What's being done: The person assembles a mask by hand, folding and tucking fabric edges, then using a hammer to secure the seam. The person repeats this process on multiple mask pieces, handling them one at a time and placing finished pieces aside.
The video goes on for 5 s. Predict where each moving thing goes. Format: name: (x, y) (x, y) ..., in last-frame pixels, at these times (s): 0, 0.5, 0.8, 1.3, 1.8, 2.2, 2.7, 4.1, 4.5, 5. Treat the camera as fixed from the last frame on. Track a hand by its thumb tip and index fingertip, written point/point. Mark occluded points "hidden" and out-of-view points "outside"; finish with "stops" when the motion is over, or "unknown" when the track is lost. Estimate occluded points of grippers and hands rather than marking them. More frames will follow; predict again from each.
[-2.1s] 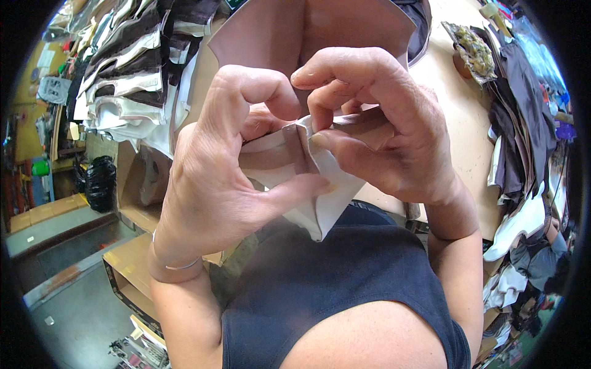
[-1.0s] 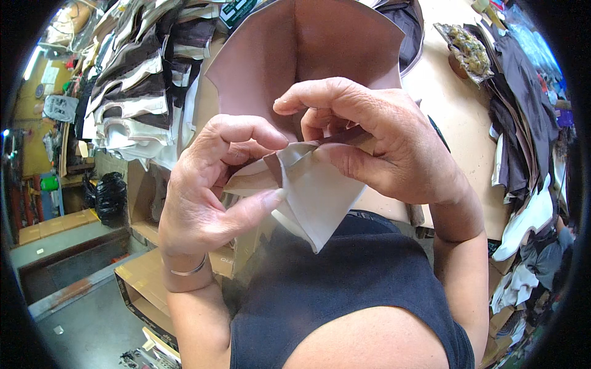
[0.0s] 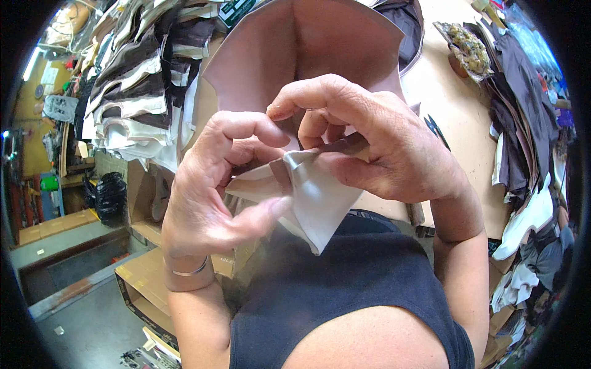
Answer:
left hand: (290, 200)/(272, 135) (292, 166)/(282, 128) (294, 161)/(282, 124) (297, 166)/(284, 124) (297, 188)/(279, 130) (306, 184)/(299, 171) (306, 175)/(298, 173) (294, 160)/(304, 154) (290, 161)/(295, 149) (293, 160)/(298, 152)
right hand: (337, 159)/(281, 113) (330, 147)/(285, 93) (326, 143)/(278, 93) (342, 148)/(282, 92) (342, 155)/(297, 106) (349, 153)/(293, 112) (343, 155)/(296, 104) (323, 135)/(325, 133) (328, 154)/(318, 128) (337, 148)/(307, 108)

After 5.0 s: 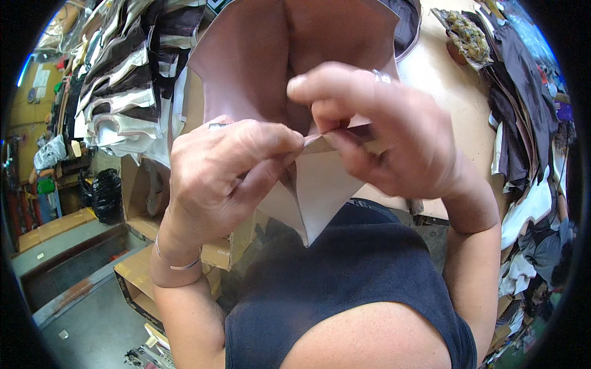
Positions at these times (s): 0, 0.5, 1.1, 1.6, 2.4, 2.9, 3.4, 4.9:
white and pink leather piece: (297, 120) (296, 128) (291, 121) (295, 128) (288, 134) (289, 138) (292, 136) (259, 24)
left hand: (283, 149)/(287, 140) (282, 156)/(294, 148) (291, 158)/(290, 136) (280, 165)/(284, 139) (272, 168)/(265, 149) (270, 165)/(264, 155) (294, 169)/(291, 160) (346, 92)/(398, 69)
right hand: (330, 134)/(295, 91) (320, 149)/(284, 112) (311, 142)/(265, 103) (311, 144)/(267, 99) (304, 153)/(258, 109) (314, 153)/(255, 108) (318, 166)/(257, 108) (338, 125)/(329, 114)

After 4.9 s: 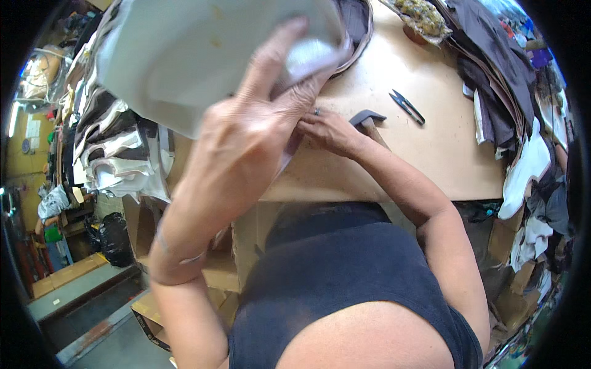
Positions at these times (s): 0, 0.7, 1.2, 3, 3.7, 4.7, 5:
white and pink leather piece: (212, 60) (252, 91) (259, 98) (261, 91) (218, 97) (255, 131) (456, 63)
wooden-handled hammer: (372, 131) (338, 112) (343, 121) (352, 127) (369, 117) stops
left hand: (284, 103)/(324, 67) (290, 101)/(293, 86) (256, 82)/(280, 69) (261, 90)/(272, 75) (142, 111)/(137, 74) (66, 130)/(55, 126) unknown
right hand: (311, 134)/(300, 126) (356, 132)/(351, 108) (358, 131)/(336, 105) (353, 137)/(339, 114) (297, 104)/(325, 65) (329, 213)/(316, 164) (483, 112)/(493, 95)

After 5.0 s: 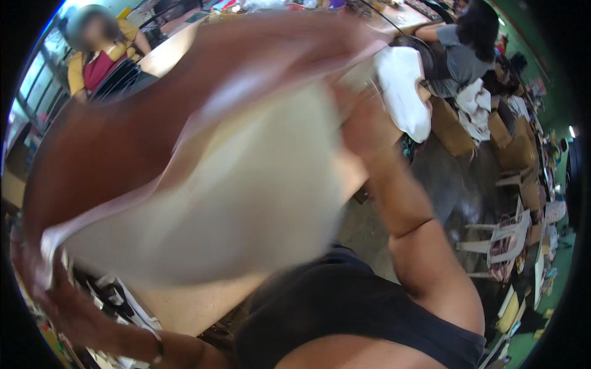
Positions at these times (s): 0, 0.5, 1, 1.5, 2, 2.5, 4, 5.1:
stack of brown and cream fabric pieces: (105, 300) (105, 300) (105, 300) (109, 325) (109, 328) (102, 330) hidden (113, 328)
left hand: (44, 285)/(30, 248) (169, 219)/(159, 197) (82, 298)/(78, 291) (110, 355)/(109, 350) (104, 341)/(105, 336) (96, 342)/(98, 342) (155, 338)/(158, 334) (128, 349)/(124, 341)
right hand: (308, 116)/(307, 92) (382, 88)/(377, 74) (380, 59)/(381, 44) (217, 245)/(208, 248) (152, 314)/(148, 320) (127, 327)/(116, 327) unknown

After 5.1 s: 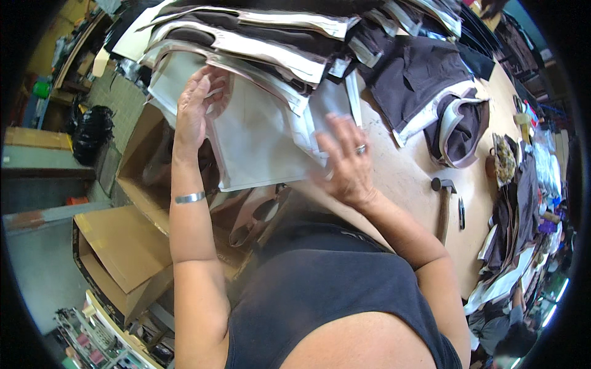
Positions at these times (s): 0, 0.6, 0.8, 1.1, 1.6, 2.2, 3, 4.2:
white and pink leather piece with gray panel: (263, 138) (410, 188) (413, 179) (436, 192) (430, 191) (476, 257) (530, 262) (533, 229)
left hand: (206, 79)/(216, 70) (212, 53)/(212, 49) (217, 73)/(217, 69) (358, 196)/(358, 186) (390, 222)/(384, 213) (431, 247)/(424, 205) (456, 275)/(463, 224) (482, 196)/(482, 189)
right hand: (319, 158)/(326, 125) (460, 195)/(456, 153) (468, 203)/(469, 180) (452, 202)/(456, 186) (394, 204)/(391, 199) (471, 125)/(479, 116) (504, 226)/(493, 209) (498, 199)/(504, 191)

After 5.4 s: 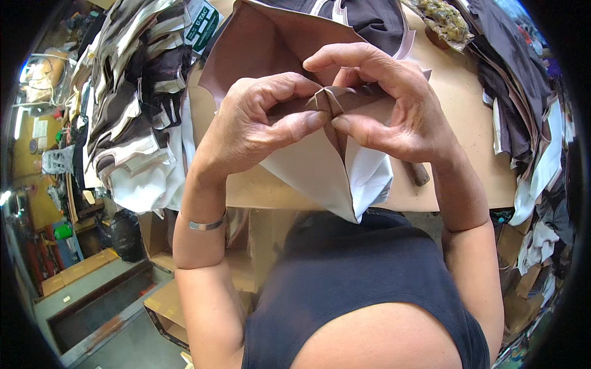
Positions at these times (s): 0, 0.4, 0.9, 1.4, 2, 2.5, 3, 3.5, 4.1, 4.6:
left hand: (325, 121)/(323, 103) (328, 119)/(320, 106) (329, 121)/(320, 118) (330, 103)/(327, 114) (294, 103)/(294, 93) (316, 120)/(311, 117) (318, 125)/(307, 116) (309, 121)/(316, 107) (306, 125)/(326, 112) (301, 120)/(315, 108)
right hand: (343, 125)/(317, 65) (339, 106)/(315, 60) (344, 93)/(319, 55) (339, 100)/(317, 65) (344, 95)/(322, 55) (335, 101)/(310, 66) (335, 100)/(311, 67) (338, 87)/(329, 85) (345, 111)/(342, 101) (340, 112)/(333, 104)

